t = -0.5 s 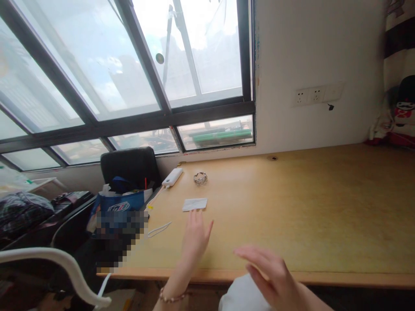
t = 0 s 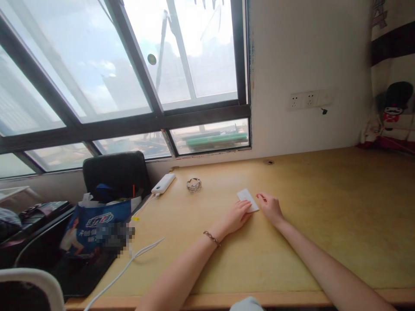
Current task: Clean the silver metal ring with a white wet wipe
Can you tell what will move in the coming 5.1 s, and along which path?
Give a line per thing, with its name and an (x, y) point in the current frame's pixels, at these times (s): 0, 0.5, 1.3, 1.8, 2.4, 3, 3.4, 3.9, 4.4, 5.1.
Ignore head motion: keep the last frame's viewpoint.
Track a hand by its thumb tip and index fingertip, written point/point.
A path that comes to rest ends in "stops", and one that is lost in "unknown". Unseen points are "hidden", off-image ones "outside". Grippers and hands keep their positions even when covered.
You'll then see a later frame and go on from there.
silver metal ring: (194, 185) (194, 185) (194, 185) (194, 185) (194, 185) (194, 185) (196, 188) (247, 197) (248, 198) (242, 200)
white wet wipe: (248, 200) (246, 199) (241, 204) (243, 204) (248, 205) (255, 206) (254, 205) (252, 208) (251, 210) (255, 205)
left hand: (250, 215)/(254, 206) (248, 215)/(252, 212) (245, 206)/(245, 206) (244, 208)/(245, 203) (238, 206)/(241, 201) (202, 191)/(198, 182) (200, 192)/(197, 188) (246, 210)/(250, 207) (245, 206)/(239, 195) (246, 208)/(241, 206)
right hand: (260, 197)/(254, 197) (251, 208)/(250, 211) (249, 206)/(245, 208) (253, 204)/(252, 205) (254, 201)/(251, 200) (257, 201)/(255, 199) (257, 199)/(256, 201) (258, 193)/(248, 194) (257, 195)/(248, 195) (258, 197)/(251, 193)

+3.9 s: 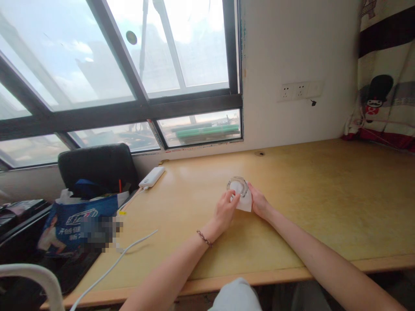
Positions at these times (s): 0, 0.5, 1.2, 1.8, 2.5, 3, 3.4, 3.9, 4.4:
silver metal ring: (237, 187) (238, 187) (232, 189) (238, 196) (236, 196) (231, 190) (236, 195) (238, 196) (236, 200)
white wet wipe: (242, 197) (241, 199) (245, 194) (245, 205) (245, 204) (236, 200) (246, 199) (246, 201) (245, 203)
left hand: (236, 199)/(240, 196) (235, 195)/(229, 185) (236, 197)/(231, 196) (244, 207)/(238, 196) (235, 198)/(236, 196) (235, 197)/(232, 193) (240, 201)/(238, 196) (244, 207)/(239, 197) (240, 204)/(237, 201)
right hand: (248, 182)/(239, 184) (247, 185)/(239, 185) (248, 186)/(241, 183) (242, 192)/(244, 198) (243, 188)/(242, 198) (238, 195)/(234, 196) (244, 194)/(243, 194) (243, 199)/(242, 198) (242, 199)/(242, 204)

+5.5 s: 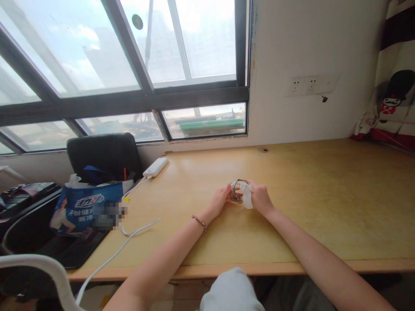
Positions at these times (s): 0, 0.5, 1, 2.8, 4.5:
left hand: (230, 185)/(241, 189) (240, 194)/(243, 186) (231, 186)/(242, 189) stops
right hand: (245, 188)/(243, 186) (242, 192)/(239, 195) (245, 187)/(246, 177) (243, 191)/(240, 186) (244, 186)/(243, 183)

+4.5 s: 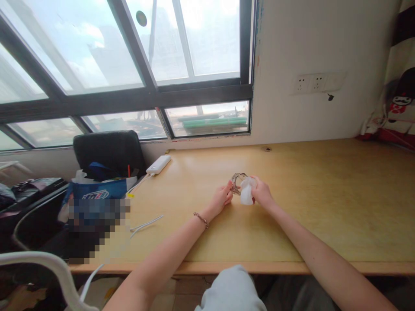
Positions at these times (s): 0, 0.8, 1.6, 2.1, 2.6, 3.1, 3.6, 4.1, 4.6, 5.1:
silver metal ring: (240, 183) (240, 185) (230, 182) (230, 181) (230, 180) (237, 185) (236, 183) (234, 181) (235, 182) (238, 179)
white wet wipe: (246, 191) (242, 193) (234, 187) (234, 186) (235, 185) (247, 189) (248, 187) (236, 187) (239, 181) (246, 185)
left hand: (231, 182)/(238, 194) (244, 193)/(244, 191) (232, 189)/(233, 184) unknown

